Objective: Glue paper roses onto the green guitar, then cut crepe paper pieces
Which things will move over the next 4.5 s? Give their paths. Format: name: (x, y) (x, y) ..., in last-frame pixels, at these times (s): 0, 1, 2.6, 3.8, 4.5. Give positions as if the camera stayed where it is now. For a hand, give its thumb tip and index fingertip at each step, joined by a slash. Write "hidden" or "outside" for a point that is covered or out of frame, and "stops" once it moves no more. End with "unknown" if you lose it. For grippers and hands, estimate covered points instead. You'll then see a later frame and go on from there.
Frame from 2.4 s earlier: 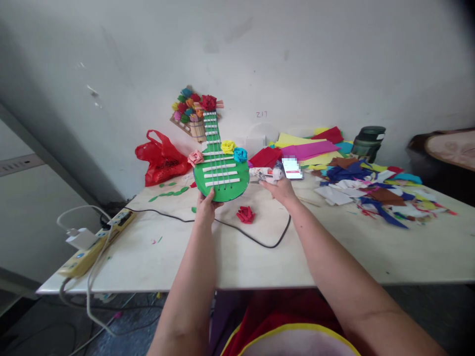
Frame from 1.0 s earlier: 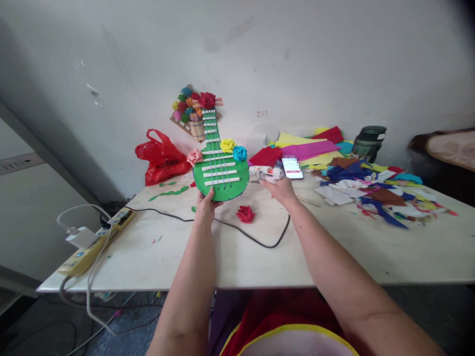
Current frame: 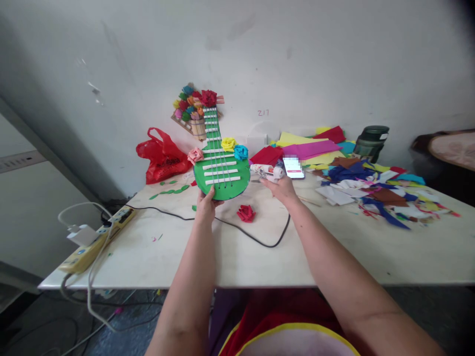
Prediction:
green cardboard guitar: (220, 164) (219, 164) (209, 163) stops
white hot glue gun: (268, 172) (269, 172) (267, 175) (229, 197) (247, 194)
right hand: (261, 180)/(265, 178) (262, 179)/(266, 179) (263, 183)/(268, 183) (249, 197)/(243, 192) (248, 211)/(236, 203)

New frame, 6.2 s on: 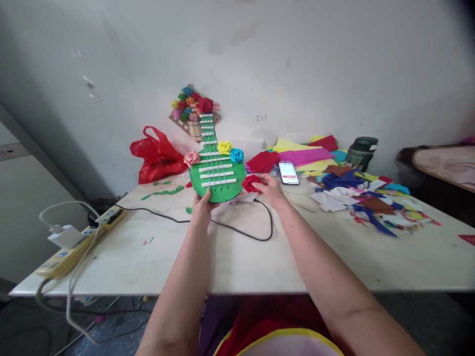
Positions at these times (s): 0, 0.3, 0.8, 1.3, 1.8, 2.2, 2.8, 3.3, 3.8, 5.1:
green cardboard guitar: (215, 167) (217, 168) (222, 168) (223, 168) (223, 168) (223, 168) (223, 169) (222, 169) (224, 170) (228, 171)
red paper rose: (252, 184) (250, 183) (254, 180) (257, 175) (252, 177) (250, 178) (251, 177) (250, 175) (252, 178) (255, 182)
right hand: (252, 183)/(252, 179) (252, 183)/(252, 178) (256, 180)/(256, 174) (260, 174)/(261, 168) (255, 175)/(256, 171) (252, 176)/(253, 170) (253, 176)/(255, 166) (258, 169)/(258, 163) (258, 177)/(255, 176) (256, 180)/(255, 179)

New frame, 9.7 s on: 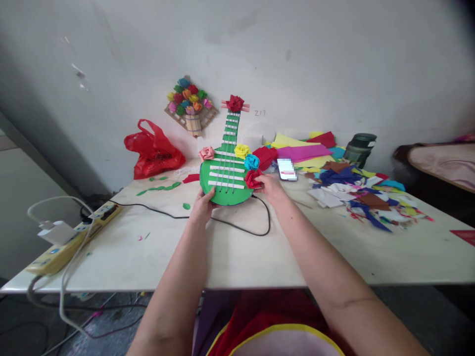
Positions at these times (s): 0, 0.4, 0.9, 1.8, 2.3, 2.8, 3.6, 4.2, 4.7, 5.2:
right hand: (255, 179)/(255, 178) (255, 179)/(255, 178) (255, 179)/(256, 179) (254, 180)/(254, 179) (256, 177)/(254, 178) (266, 169)/(262, 171) (261, 172)/(258, 175) stops

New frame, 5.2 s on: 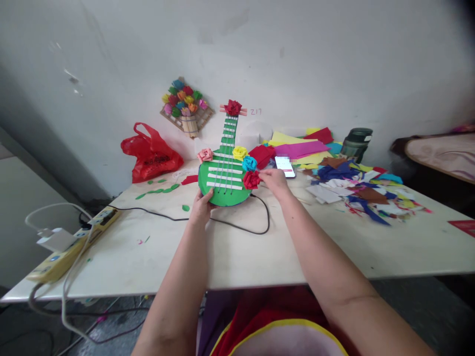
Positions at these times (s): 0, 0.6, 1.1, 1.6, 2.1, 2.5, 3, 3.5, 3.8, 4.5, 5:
green cardboard guitar: (226, 171) (226, 171) (223, 170) (220, 168) (210, 164) stops
red paper rose: (252, 180) (251, 180) (248, 178) (246, 175) (238, 167) stops
left hand: (214, 190)/(211, 185) (214, 190)/(212, 185) (212, 190)/(210, 185) (210, 189)/(208, 185) (205, 187)/(202, 183) (206, 186)/(202, 182) (207, 186)/(204, 182) stops
right hand: (259, 175)/(257, 174) (258, 175)/(256, 174) (257, 178)/(255, 172) (255, 177)/(251, 165) (261, 176)/(256, 170) unknown

